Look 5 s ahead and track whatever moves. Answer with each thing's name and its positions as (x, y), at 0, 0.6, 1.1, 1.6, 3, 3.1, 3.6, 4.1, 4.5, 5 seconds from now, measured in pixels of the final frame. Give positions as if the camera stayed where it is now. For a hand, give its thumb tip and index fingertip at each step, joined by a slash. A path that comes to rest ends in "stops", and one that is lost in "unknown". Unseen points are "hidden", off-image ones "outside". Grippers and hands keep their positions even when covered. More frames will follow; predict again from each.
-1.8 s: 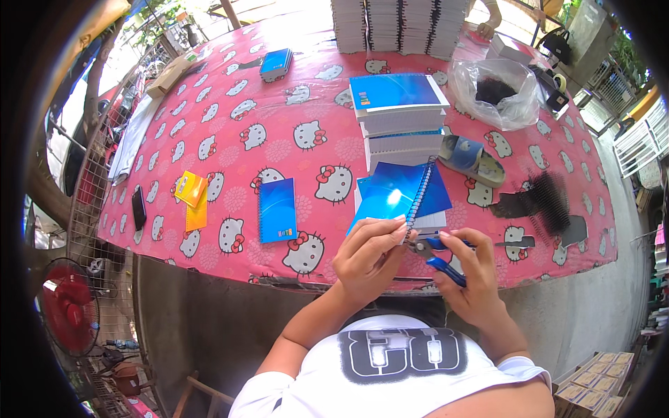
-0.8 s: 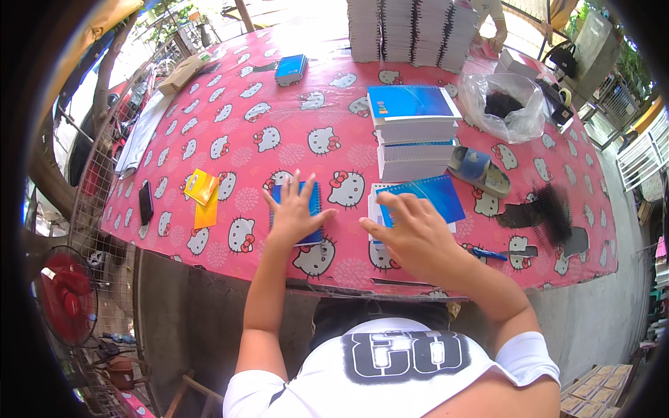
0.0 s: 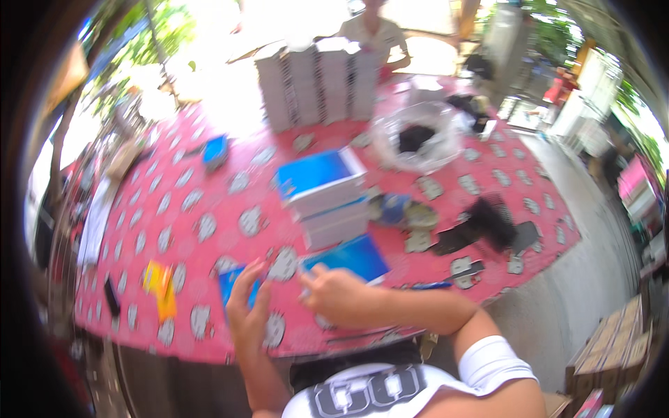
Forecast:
blue spiral notebook: (347, 263) (371, 265) (359, 275) (343, 271) (332, 267) (331, 267) (327, 267) (320, 269) (317, 272) (327, 268)
black spiral coil: hidden hidden hidden hidden hidden (407, 250) (401, 256) (368, 259) (371, 261) (398, 259)
left hand: (264, 288)/(259, 270) (265, 278)/(257, 257) (290, 272)/(284, 251) (303, 269)/(288, 239) (356, 267)/(347, 255) (357, 266)/(347, 256) (360, 267)/(350, 258) (357, 270)/(350, 256) (358, 269)/(352, 256) (358, 267)/(351, 249)
right hand: (323, 307)/(312, 299) (307, 286)/(298, 267) (355, 255)/(365, 229) (332, 267)/(339, 250) (449, 224)/(447, 218) (410, 250)/(407, 238) (386, 261)/(382, 251) (369, 262)/(370, 250) (368, 262)/(372, 257) (423, 215)/(426, 198)

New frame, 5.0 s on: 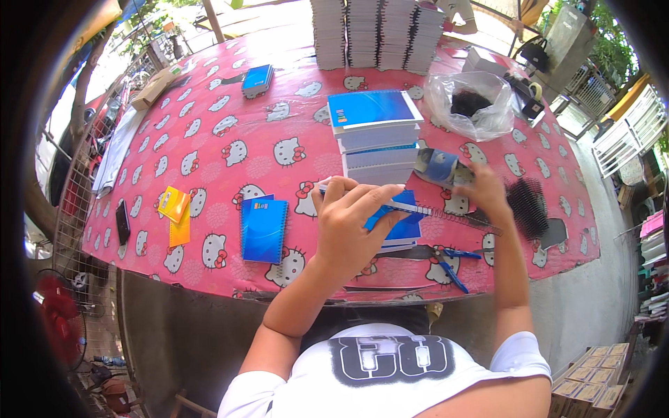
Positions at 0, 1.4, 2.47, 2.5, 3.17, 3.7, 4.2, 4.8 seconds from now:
blue-handled pliers: (450, 262) (450, 262) (438, 265) (433, 266) (417, 279) (461, 239) (472, 251) (472, 251)
blue and grey slide sandal: (444, 169) (449, 147) (455, 181) stops
blue spiral notebook: (378, 205) (389, 210) (381, 212) (382, 212) (381, 210) (260, 230) stops
blue spiral notebook: (399, 225) (399, 225) (399, 225) (399, 225) (399, 225) (399, 225) (375, 214) (369, 217)
black spiral coil: (444, 215) (399, 196) (400, 222) (401, 222) (405, 219) hidden hidden hidden
left hand: (400, 216)/(398, 194) (358, 205)/(354, 180) (394, 255)/(382, 243) (395, 255)/(383, 243) (390, 259)/(393, 250) (243, 245)/(236, 251) (259, 232)/(249, 227) (341, 251)/(335, 239)
right hand: (465, 182)/(472, 165) (455, 169)/(457, 149) (428, 279)/(436, 254) (425, 280)/(434, 255) (422, 272)/(410, 281) (460, 247)/(467, 228) (360, 248)/(345, 239) (352, 245)/(341, 236)

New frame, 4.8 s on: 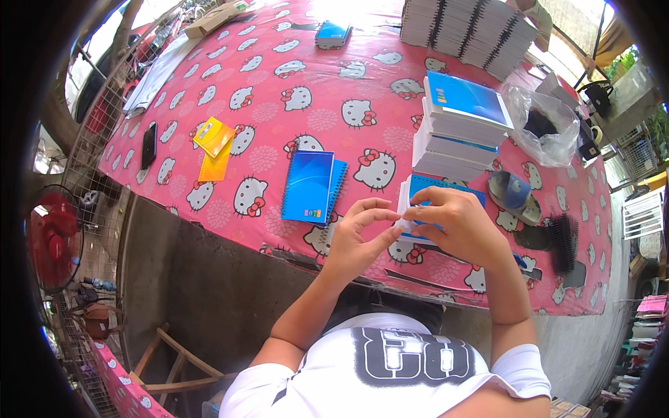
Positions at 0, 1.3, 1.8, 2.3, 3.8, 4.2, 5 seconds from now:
blue spiral notebook: (444, 207) (469, 214) (463, 214) (484, 204) (420, 180) stops
left hand: (402, 233)/(397, 218) (422, 187)/(430, 154) (423, 198)/(432, 170) (470, 209)/(468, 202) (496, 196)/(487, 182) (493, 189)/(490, 177) (499, 195)/(501, 188)
right hand: (417, 230)/(409, 217) (472, 219)/(497, 194) (454, 213)/(472, 200) (508, 222)/(521, 214) (491, 217)/(494, 208) (446, 200)/(449, 194) (457, 186)/(456, 192)

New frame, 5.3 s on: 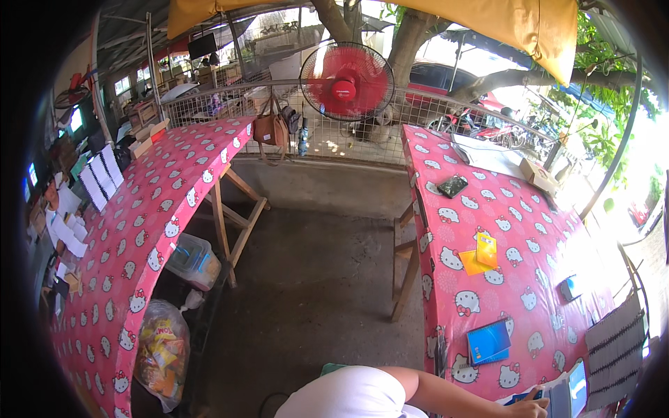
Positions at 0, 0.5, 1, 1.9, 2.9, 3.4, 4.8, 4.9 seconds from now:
blue spiral notebook: (526, 397) (523, 398) (522, 399) outside outside outside outside outside
left hand: outside outside outside outside outside/(538, 415) (519, 411)/(537, 402) outside (516, 414)/(524, 414)

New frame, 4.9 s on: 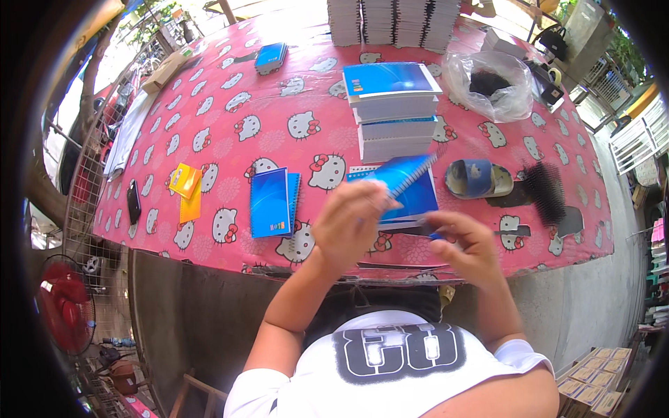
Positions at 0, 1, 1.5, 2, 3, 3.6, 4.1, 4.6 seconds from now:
blue-handled pliers: (437, 237) hidden hidden (503, 236) stops
blue spiral notebook: (397, 180) (273, 199) stops
blue spiral notebook: (416, 201) (380, 190) (381, 191) (397, 180) (394, 193) (399, 178) stops
black spiral coil: (412, 178) (294, 201) hidden hidden hidden hidden hidden hidden
black spiral coil: hidden hidden hidden hidden hidden hidden (532, 176) (514, 177)
left hand: (374, 200)/(377, 194) (307, 186)/(296, 154) (319, 197)/(312, 176) (372, 174)/(360, 144) (384, 190)/(380, 159) (410, 190)/(419, 170) (413, 187)/(412, 176) (413, 188)/(413, 173)
right hand: (437, 236)/(433, 218) (380, 217)/(357, 205) (374, 211)/(358, 204) (398, 220)/(385, 191) (401, 203)/(413, 186) (524, 199)/(531, 195) (529, 186)/(534, 174) (424, 239)/(442, 173)

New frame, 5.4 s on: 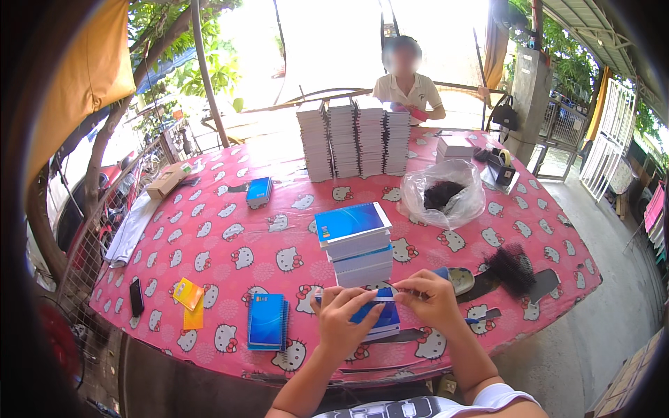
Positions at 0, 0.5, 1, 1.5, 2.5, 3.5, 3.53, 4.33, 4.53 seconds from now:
blue-handled pliers: (470, 322) (470, 322) (470, 322) (470, 322) (470, 322) (470, 322) (470, 322) (443, 324) (408, 335)
blue and grey slide sandal: (456, 280) (456, 280) (456, 280) (456, 280) (440, 277) (391, 269) (384, 269) (425, 282) (425, 282)
blue spiral notebook: (361, 302) (355, 301) (364, 315) (355, 310) (370, 304) (374, 306) (375, 304) (360, 307) (360, 305)
black spiral coil: (408, 293) (399, 300) (405, 311) (390, 308) (406, 303) (381, 297) (381, 297) (376, 307) (373, 305)
left hand: (378, 307)/(374, 293) (379, 305)/(378, 294) (381, 326)/(391, 307) (376, 317)/(375, 309) (387, 306)/(375, 296) (349, 301)/(340, 282) (348, 301)/(340, 282) (374, 332)/(362, 324) (371, 329)/(362, 319)
right hand: (397, 297)/(399, 283) (395, 307)/(396, 294) (407, 317)/(407, 306) (389, 313)/(394, 301) (439, 281)/(432, 256) (403, 276)/(387, 244) (403, 275)/(386, 244) (446, 338)/(452, 316) (422, 350)/(424, 323)

